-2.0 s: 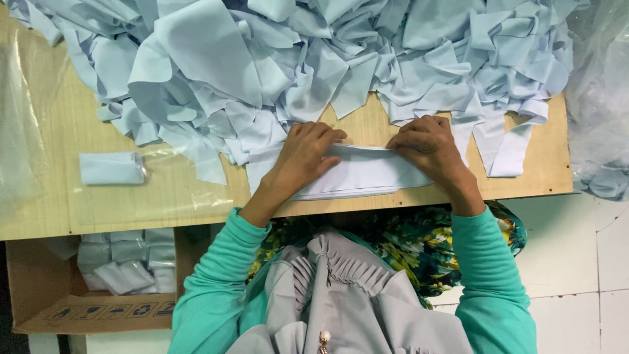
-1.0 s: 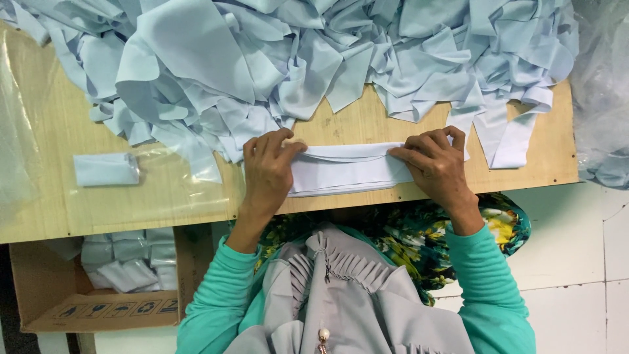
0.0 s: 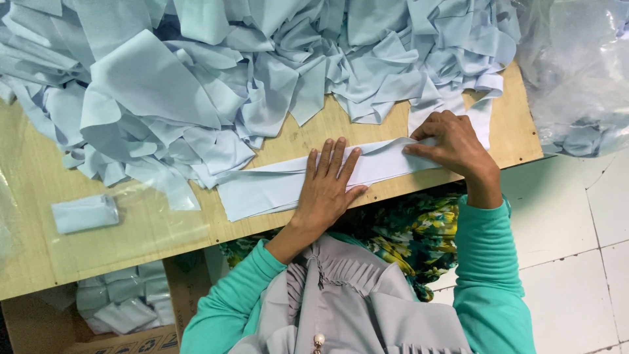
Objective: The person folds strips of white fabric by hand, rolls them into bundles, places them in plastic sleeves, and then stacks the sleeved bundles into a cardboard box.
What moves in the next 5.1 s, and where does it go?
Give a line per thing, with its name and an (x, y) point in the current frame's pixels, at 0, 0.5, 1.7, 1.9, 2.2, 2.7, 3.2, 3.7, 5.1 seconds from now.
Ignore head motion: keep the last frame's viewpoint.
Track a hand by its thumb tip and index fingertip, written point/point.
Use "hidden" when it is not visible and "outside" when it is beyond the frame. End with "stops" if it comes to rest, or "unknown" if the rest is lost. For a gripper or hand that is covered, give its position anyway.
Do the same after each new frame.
white fabric strips (rolled into a bundle): (307, 179) (316, 178) (310, 180) (307, 181) (306, 181) (307, 181) (307, 180) (306, 181) (291, 183)
left hand: (367, 188)/(357, 149) (367, 183)/(357, 154) (380, 175)/(378, 145) (372, 171)/(372, 146) (370, 171)/(376, 142) (368, 172)/(368, 151) (368, 174)/(368, 152) (368, 174)/(368, 152) (352, 158)/(355, 153)
right hand: (407, 150)/(413, 140) (417, 146)/(423, 142) (388, 152)/(386, 133) (382, 157)/(379, 128) (399, 157)/(384, 118) (416, 147)/(419, 136) (408, 147)/(412, 140) (388, 158)/(402, 152) (381, 168)/(379, 148)

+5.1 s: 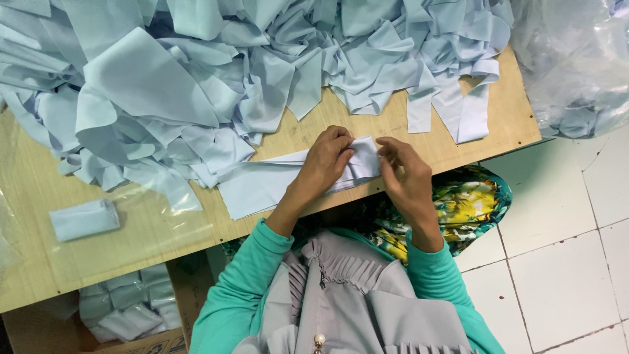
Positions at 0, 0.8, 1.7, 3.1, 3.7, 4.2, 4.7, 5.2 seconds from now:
white fabric strips (rolled into a bundle): (293, 178) (345, 172) (345, 139) (350, 138) (353, 144) stops
left hand: (353, 150)/(355, 145) (355, 139)/(360, 125) (348, 80)/(341, 81) (337, 125)/(335, 112) (347, 125)/(346, 101) (343, 126)/(342, 105) (346, 128)/(344, 109) (344, 130)/(345, 110)
right hand: (383, 158)/(380, 138) (376, 141)/(383, 133) (358, 75)/(363, 63) (357, 81)/(362, 64) (357, 80)/(356, 72) (357, 88)/(347, 92) (391, 78)/(370, 72) (347, 103)/(356, 86)

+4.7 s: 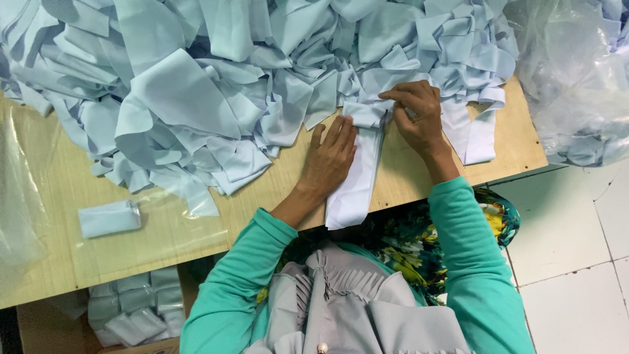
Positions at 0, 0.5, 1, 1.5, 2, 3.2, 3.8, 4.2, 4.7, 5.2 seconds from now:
left hand: (356, 146)/(355, 128) (355, 147)/(356, 128) (353, 179)/(347, 149) (357, 186)/(352, 154) (358, 187)/(354, 157) (359, 193)/(349, 158) (353, 184)/(353, 155) (354, 181)/(355, 156) (353, 181)/(353, 162) (354, 180)/(353, 163)
right hand: (400, 101)/(381, 95) (358, 122)/(367, 107) (361, 122)/(368, 109) (363, 123)/(361, 116) (362, 141)/(354, 138) (353, 147)/(360, 136) (355, 129)/(358, 116) (355, 135)/(356, 126) (361, 144)/(354, 143) (373, 155)/(355, 150)

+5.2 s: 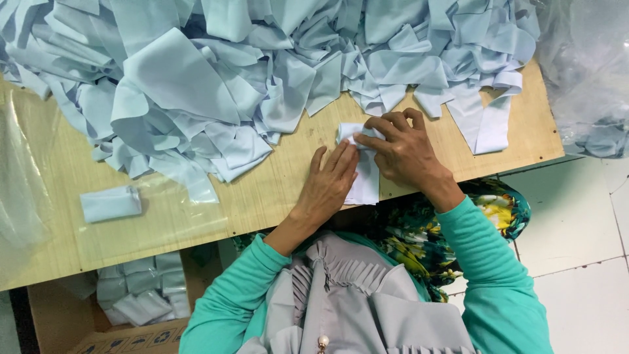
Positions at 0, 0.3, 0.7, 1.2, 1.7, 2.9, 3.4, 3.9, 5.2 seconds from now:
white fabric strips (rolled into a bundle): (364, 157) (365, 154) (365, 157) (363, 160) (357, 162) (358, 171) (357, 175) (353, 189) (353, 194)
left hand: (357, 171)/(356, 153) (357, 171)/(359, 153) (356, 171)/(360, 157) (359, 176)/(351, 164) (352, 180)/(350, 173) (353, 193)/(352, 186) (354, 194)/(352, 185) (349, 198)/(349, 164) (343, 203)/(340, 170)
right hand: (378, 144)/(358, 139) (393, 122)/(381, 112) (358, 143)/(364, 125) (358, 148)/(364, 131) (360, 155)/(362, 153) (359, 167)/(359, 152) (359, 177)/(363, 160) (358, 190)/(358, 188) (359, 196)/(356, 166)

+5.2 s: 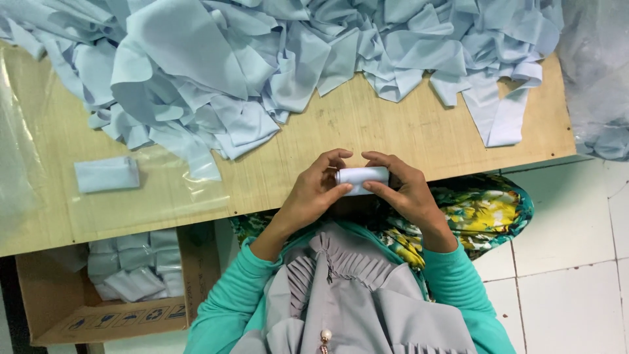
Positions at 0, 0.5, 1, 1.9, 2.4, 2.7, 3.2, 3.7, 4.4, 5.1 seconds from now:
white fabric strips (rolled into a bundle): (362, 180) (300, 162) (284, 169) (292, 172) (319, 165) (358, 153) (424, 143) (403, 143) (402, 137) (370, 156)
clear plastic sleeve with fabric roll: (143, 185) (143, 185) (143, 185) (143, 185) (151, 193) (229, 182) (302, 170) stops
left hand: (351, 188)/(350, 154) (294, 180)/(271, 157) (275, 190)/(252, 171) (231, 190)/(213, 179) (219, 184)/(217, 184) (298, 165)/(295, 166) (371, 150)/(362, 152) (368, 143)/(359, 149) (364, 143)/(358, 149) (367, 140)/(363, 145)
right hand: (367, 182)/(366, 151) (308, 174)/(312, 132) (292, 171)/(291, 153) (293, 173)/(289, 157) (322, 165)/(319, 149) (363, 154)/(363, 139) (429, 145)/(436, 127) (408, 148)/(421, 128) (407, 140)/(418, 121) (365, 159)/(366, 142)

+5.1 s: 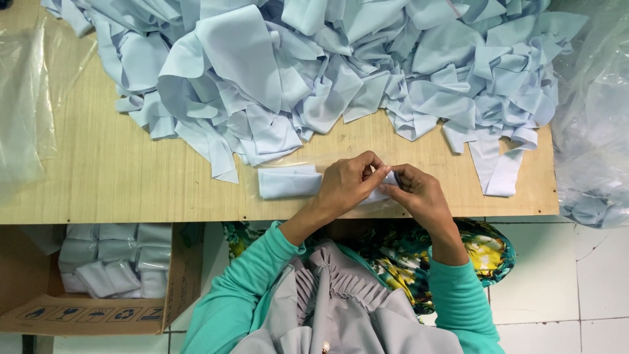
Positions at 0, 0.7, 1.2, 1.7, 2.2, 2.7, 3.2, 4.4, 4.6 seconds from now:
white fabric strips (rolled into a bundle): (383, 184) (356, 187) (342, 190) (336, 197) (334, 205) (313, 209) (262, 195) (234, 186) (269, 200)
clear plastic sleeve with fabric roll: (318, 184) (325, 184) (323, 185) (323, 187) (324, 193) (313, 201) (300, 201) (290, 192) (304, 185)
left hand: (386, 169)/(379, 172) (318, 194)/(328, 164) (314, 182)/(317, 156) (320, 186)/(320, 156) (323, 211)/(317, 174) (329, 215)/(325, 175) (332, 226)/(327, 184) (286, 180)/(299, 159) (293, 176)/(300, 144)
right hand: (379, 187)/(382, 171) (364, 189)/(361, 175) (354, 194)/(351, 178) (349, 195)/(357, 190) (344, 195)/(346, 199) (342, 220)/(319, 199) (322, 214)/(307, 201) (382, 205)/(360, 176) (361, 200)/(360, 168)

